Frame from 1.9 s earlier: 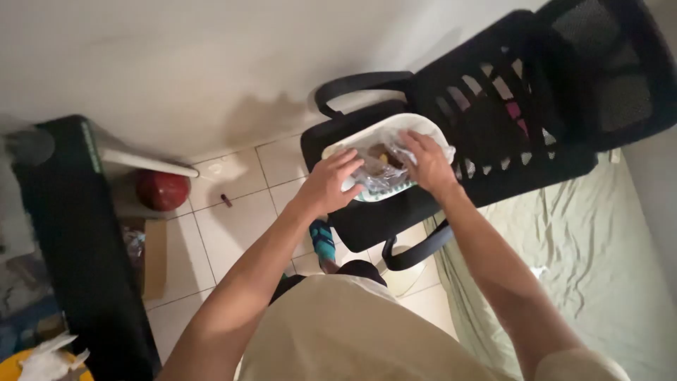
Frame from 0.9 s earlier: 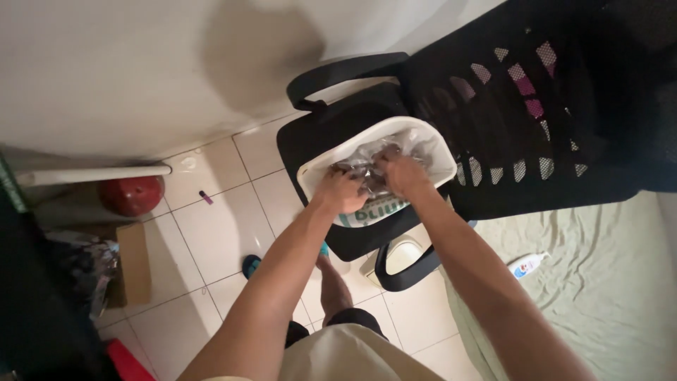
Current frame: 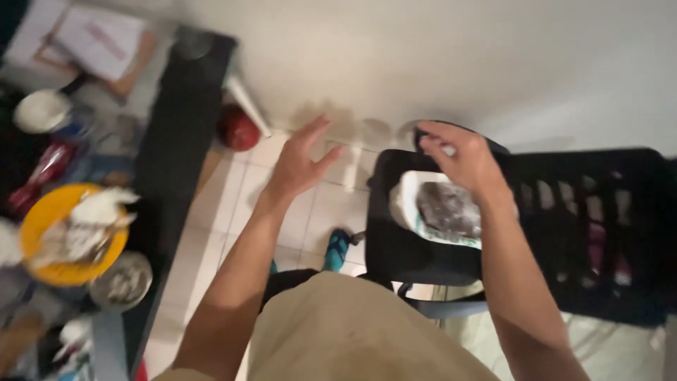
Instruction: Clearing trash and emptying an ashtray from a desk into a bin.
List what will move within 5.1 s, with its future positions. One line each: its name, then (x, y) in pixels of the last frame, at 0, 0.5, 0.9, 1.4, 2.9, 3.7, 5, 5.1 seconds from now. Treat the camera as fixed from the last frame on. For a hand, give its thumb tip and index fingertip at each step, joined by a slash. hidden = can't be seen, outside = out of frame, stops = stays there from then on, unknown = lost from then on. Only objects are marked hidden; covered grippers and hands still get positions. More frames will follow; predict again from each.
metal fork: hidden hidden (40, 201) (40, 201) (64, 182) (21, 228) (85, 192) (88, 190)
left hand: (342, 152)/(330, 122) (139, 241)/(112, 220) (69, 263)/(36, 252) (21, 279)/outside outside outside (10, 324)/outside (14, 322)/outside
right hand: (426, 142)/(423, 125) (251, 180)/(237, 161) (142, 198)/(130, 178) (83, 200)/(76, 184) (82, 174)/(76, 165) (5, 199)/(16, 200) (94, 170)/(87, 162) (102, 172)/(92, 165)

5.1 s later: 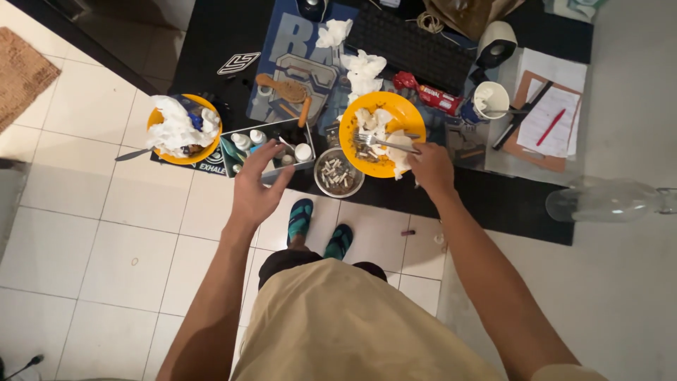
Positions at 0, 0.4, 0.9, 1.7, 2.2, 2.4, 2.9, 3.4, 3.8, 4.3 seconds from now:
metal fork: (388, 143) (378, 154) stops
large crumpled white tissue: (173, 126) (173, 126) (173, 126) (152, 135) (160, 129) (158, 126) (228, 139) (367, 275) outside outside
left hand: (292, 170)/(282, 147) (274, 170)/(261, 145) (154, 184)/(133, 163) (67, 161)/(55, 135) (64, 155)/(59, 129) (75, 152)/(65, 124) (149, 158)/(149, 127) (286, 242)/(298, 219) (363, 335)/(388, 318) outside
right hand: (409, 156)/(414, 145) (396, 146)/(397, 133) (244, 132)/(236, 111) (164, 162)/(147, 125) (163, 143)/(161, 129) (159, 136)/(159, 125) (222, 163)/(226, 149) (357, 302)/(372, 294) outside outside

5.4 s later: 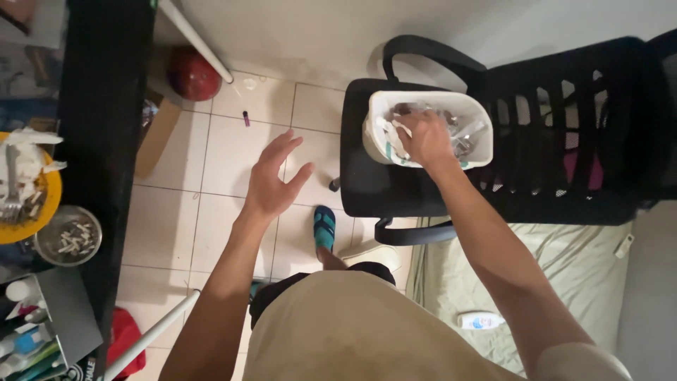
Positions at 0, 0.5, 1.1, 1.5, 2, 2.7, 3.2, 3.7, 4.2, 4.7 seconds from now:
large crumpled white tissue: (395, 135) (384, 171) (384, 171) (384, 171) (384, 171) (384, 171) (384, 171) (384, 171) (384, 171) hidden
small crumpled white tissue: outside outside outside outside outside outside outside (87, 270) (281, 182) (404, 159)
left hand: (311, 168)/(301, 141) (171, 233)/(143, 209) outside outside outside outside outside outside (168, 261)/(145, 233) (334, 198)/(329, 169)
right hand: (399, 129)/(398, 119) (241, 173)/(230, 153) (35, 302)/outside outside outside outside outside (89, 299)/(80, 270) (282, 203)/(287, 179) (406, 169)/(415, 157)

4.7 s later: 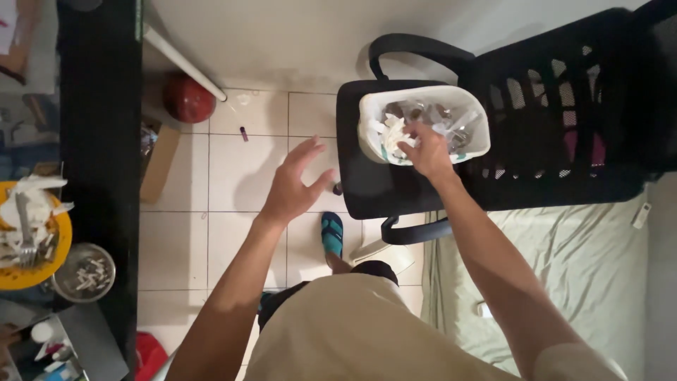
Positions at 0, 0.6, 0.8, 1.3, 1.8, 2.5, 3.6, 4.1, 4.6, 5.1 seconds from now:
small crumpled white tissue: (396, 135) (392, 142) (392, 136) (392, 154) stops
left hand: (332, 174)/(323, 147) (345, 172)/(340, 147) (347, 167)/(343, 141) (309, 176)/(296, 147) (163, 283)/(135, 261) outside outside outside outside outside
right hand: (399, 144)/(406, 131) (401, 151)/(392, 140) (404, 142)/(394, 134) (382, 131)/(377, 117) (241, 213)/(226, 194) outside outside outside outside outside

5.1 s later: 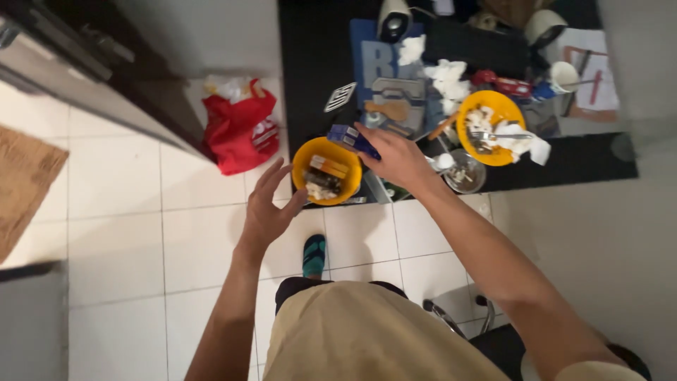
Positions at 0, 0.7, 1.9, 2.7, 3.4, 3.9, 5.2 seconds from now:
blue cardboard packs: (352, 140) (597, 214) outside outside outside outside outside
left hand: (306, 193)/(292, 167) (447, 210)/(450, 172) outside outside (663, 366)/outside (532, 275)/(529, 239) (252, 225)/(211, 177)
right hand: (361, 156)/(358, 122) (591, 242)/(632, 201) outside outside outside (672, 355)/outside (324, 194)/(323, 158)

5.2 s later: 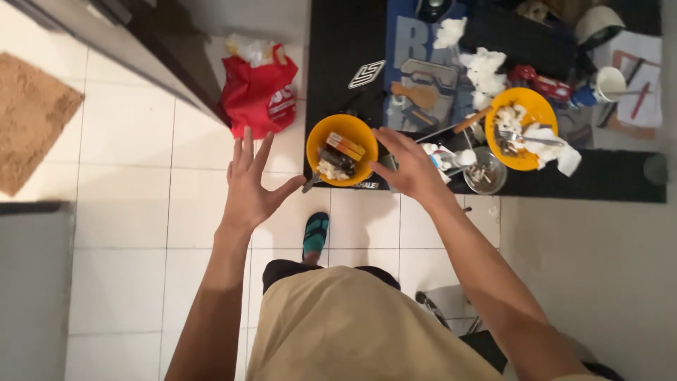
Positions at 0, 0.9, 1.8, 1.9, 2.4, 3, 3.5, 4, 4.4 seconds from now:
small orange box: (346, 146) (337, 138) (509, 177) (539, 196) outside outside outside outside outside
left hand: (304, 184)/(272, 134) (267, 179)/(235, 140) (413, 181)/(411, 130) (439, 188)/(444, 139) (560, 284)/(595, 243) outside outside outside outside
right hand: (372, 165)/(376, 130) (341, 147)/(331, 123) (508, 199)/(529, 165) (537, 222)/(563, 190) (674, 358)/outside outside outside outside outside

